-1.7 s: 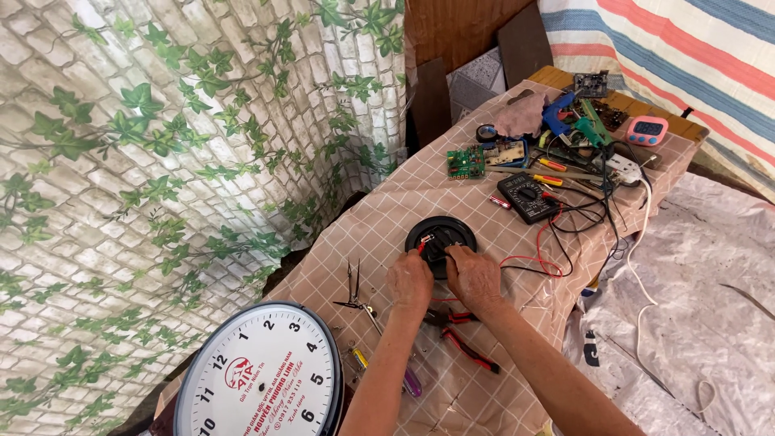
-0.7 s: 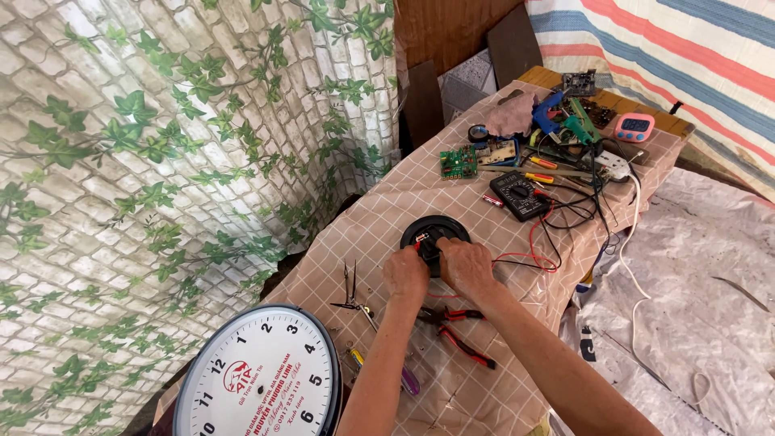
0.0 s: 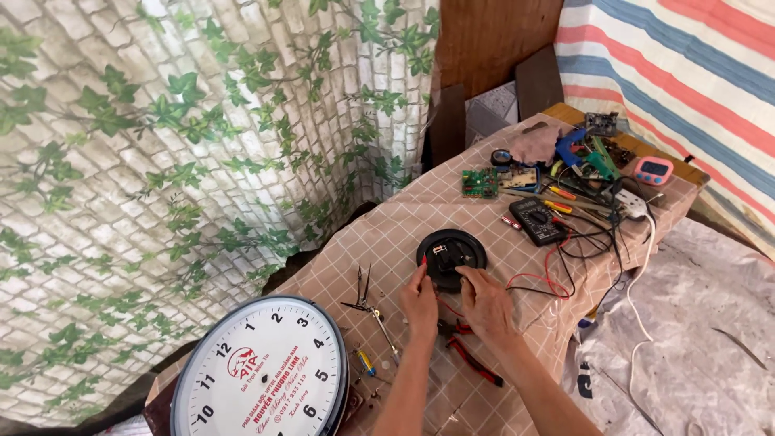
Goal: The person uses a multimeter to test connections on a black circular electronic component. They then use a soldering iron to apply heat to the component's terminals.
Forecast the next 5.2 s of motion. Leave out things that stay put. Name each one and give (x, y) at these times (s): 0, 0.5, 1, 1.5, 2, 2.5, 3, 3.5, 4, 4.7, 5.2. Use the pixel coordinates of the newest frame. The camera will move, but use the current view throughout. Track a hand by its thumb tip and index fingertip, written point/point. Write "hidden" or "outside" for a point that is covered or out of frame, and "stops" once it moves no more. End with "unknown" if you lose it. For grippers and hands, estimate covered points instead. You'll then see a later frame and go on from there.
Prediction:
black multimeter probe: (457, 270) (454, 275) (451, 268) (448, 264) (445, 260) (441, 262) (447, 217) (449, 224) (456, 229) (460, 249) (452, 259)
left hand: (426, 278)/(425, 264) (428, 277)/(422, 261) (419, 272)/(420, 260) (416, 272)/(419, 260) (415, 272)/(420, 259) (414, 271)/(418, 260) (410, 269)/(415, 260) (411, 271)/(417, 260) (411, 271)/(417, 259) (417, 269)/(423, 259) (420, 273)/(427, 265)
right hand: (466, 280)/(456, 271) (464, 283)/(452, 269) (458, 275)/(451, 263) (455, 273)/(448, 262) (451, 268)/(444, 259) (450, 271)/(444, 260) (448, 237)/(446, 224) (451, 243)/(450, 228) (452, 247)/(451, 235) (468, 259)/(459, 247) (462, 268)/(452, 258)

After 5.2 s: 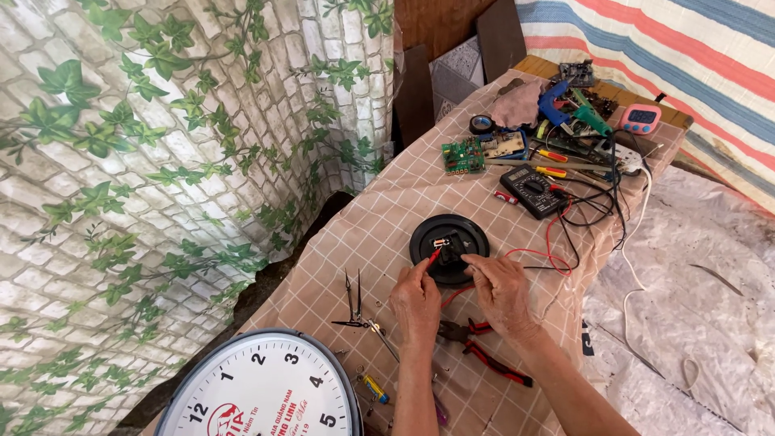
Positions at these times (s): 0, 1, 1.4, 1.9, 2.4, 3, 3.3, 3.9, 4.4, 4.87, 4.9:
black multimeter probe: (461, 257) (465, 249) (461, 252) (457, 254) (469, 260) (475, 268) (481, 273) (481, 262) (477, 258) stops
left hand: (422, 275)/(428, 264) (419, 274)/(426, 262) (418, 275)/(423, 264) (424, 276)/(426, 260) (430, 279)/(430, 262) (435, 277)/(433, 262) (438, 274)/(431, 255) (442, 266)/(438, 251) stops
right hand: (476, 266)/(462, 256) (477, 264)/(465, 251) (469, 263)/(460, 254) (468, 263)/(459, 256) (481, 273)/(470, 259) (490, 285)/(477, 272) (497, 291)/(485, 279) (495, 276)/(483, 264) (491, 275)/(476, 260) (486, 272)/(472, 256) (486, 272)/(471, 256)

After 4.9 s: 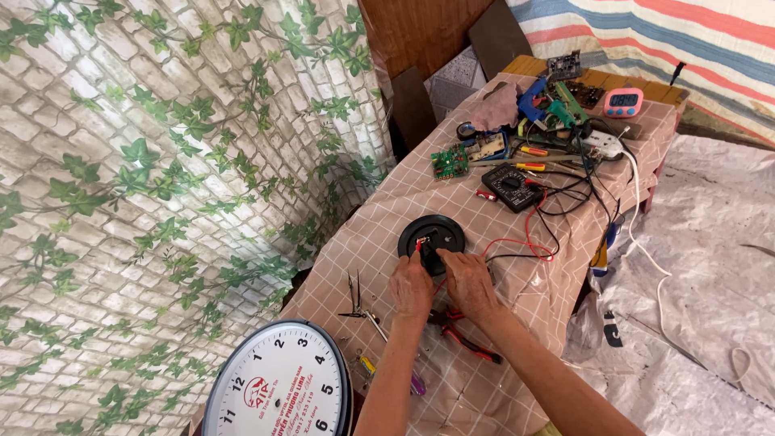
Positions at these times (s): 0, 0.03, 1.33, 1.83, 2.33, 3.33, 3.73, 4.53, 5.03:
left hand: (420, 264)/(416, 251) (420, 263)/(416, 251) (418, 268)/(416, 252) (417, 272)/(412, 258) (421, 267)/(416, 256) (425, 275)/(415, 261) (432, 274)/(419, 262) stops

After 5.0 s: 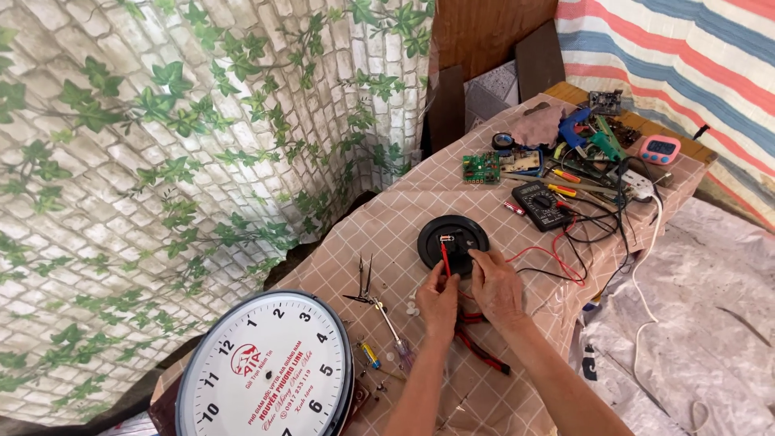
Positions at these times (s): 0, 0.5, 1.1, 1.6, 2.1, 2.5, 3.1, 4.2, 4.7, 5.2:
black multimeter probe: (469, 253) (463, 250) (462, 249) (460, 248) (462, 244) (460, 247) (461, 243) stops
right hand: (475, 262)/(470, 252) (470, 260)/(463, 251) (470, 261)/(462, 252) (468, 255)/(461, 250) (468, 253)/(462, 246) (469, 255)/(462, 248) (472, 251)/(462, 246) (468, 244)/(460, 242) stops

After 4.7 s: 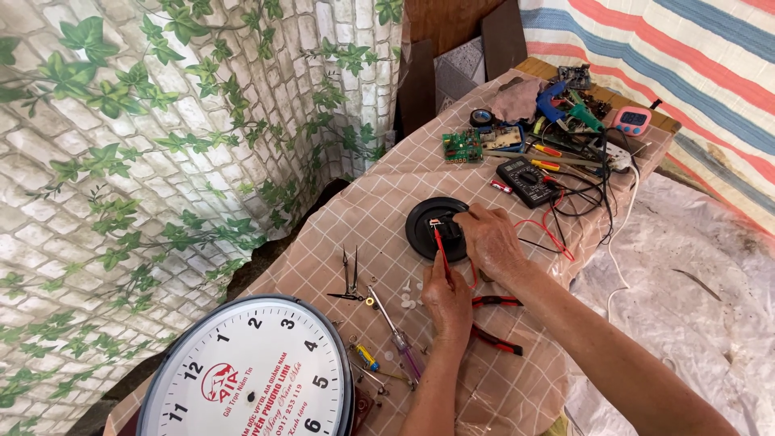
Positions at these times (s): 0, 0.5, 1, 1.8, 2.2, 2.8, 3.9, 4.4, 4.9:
red multimeter probe: (441, 252) (442, 252) (442, 252) (431, 245) (441, 241) (437, 229) (428, 229) stops
black multimeter probe: (454, 220) (454, 222) (460, 227) (495, 231) (482, 235) (470, 236) stops
left hand: (450, 273)/(438, 253) (450, 271)/(438, 252) (448, 270)/(439, 253) (438, 268)/(428, 253) (444, 264)/(435, 248) (430, 251)/(435, 236) (423, 255)/(425, 237) stops
right hand: (466, 226)/(458, 224) (465, 227)/(458, 227) (471, 235)/(464, 234) (505, 261)/(496, 241) (498, 262)/(486, 240) (488, 262)/(475, 248) (496, 260)/(483, 243) (496, 261)/(482, 242) (489, 265)/(479, 243)

